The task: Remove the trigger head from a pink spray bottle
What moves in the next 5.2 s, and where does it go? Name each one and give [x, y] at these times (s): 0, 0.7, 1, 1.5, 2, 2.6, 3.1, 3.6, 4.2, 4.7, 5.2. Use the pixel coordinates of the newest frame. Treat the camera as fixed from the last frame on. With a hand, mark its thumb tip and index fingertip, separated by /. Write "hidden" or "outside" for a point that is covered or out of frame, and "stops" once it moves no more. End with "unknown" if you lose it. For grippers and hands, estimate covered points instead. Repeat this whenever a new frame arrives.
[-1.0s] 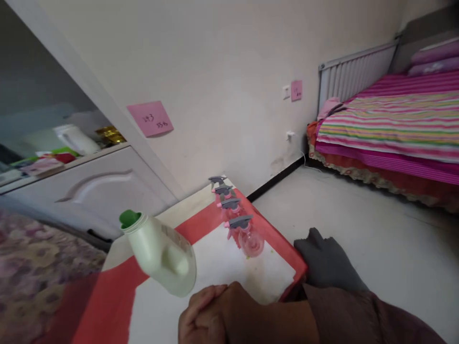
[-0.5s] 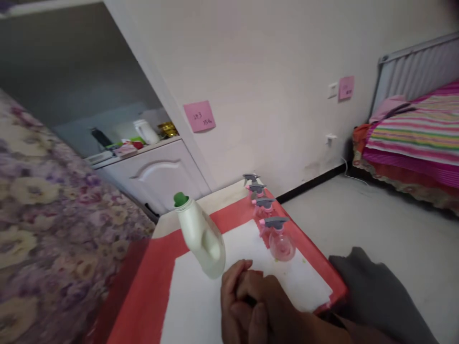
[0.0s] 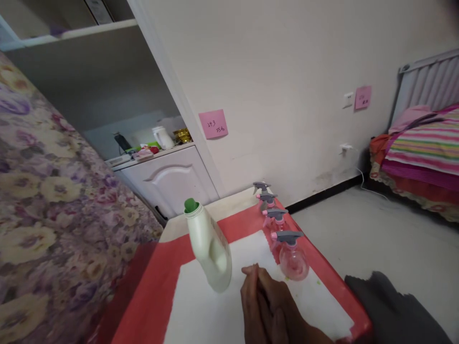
translucent pink spray bottle: [293, 262] [293, 262] [293, 262] [293, 262] [293, 262] [293, 262] [293, 262] [295, 264] [282, 290] [269, 317] [267, 319]
gray and pink trigger head: [287, 237] [287, 237] [287, 237] [287, 237] [287, 237] [287, 237] [287, 237] [287, 240] [268, 265] [249, 292] [249, 296]
right hand: [252, 286]/[243, 273] [249, 304]/[255, 252] [255, 301]/[261, 248] [263, 302]/[261, 251] [264, 304]/[263, 252] [265, 304]/[259, 253] [307, 262]/[303, 235] [300, 278]/[292, 242] unknown

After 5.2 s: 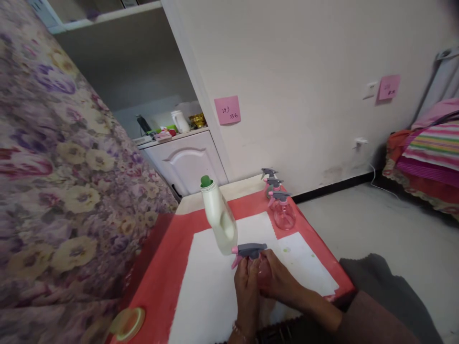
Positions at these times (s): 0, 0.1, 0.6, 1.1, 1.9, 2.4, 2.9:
translucent pink spray bottle: [263, 272] [264, 273] [262, 274] [258, 277] [257, 280] [251, 287] [247, 287]
gray and pink trigger head: [250, 250] [249, 250] [244, 252] [228, 250] [213, 266] [179, 289] [185, 283]
left hand: [256, 257]/[257, 255] [256, 257]/[256, 253] [255, 260]/[254, 258] [244, 255]/[242, 249] [236, 270]/[234, 254] [200, 284]/[209, 267] [184, 297]/[196, 285]

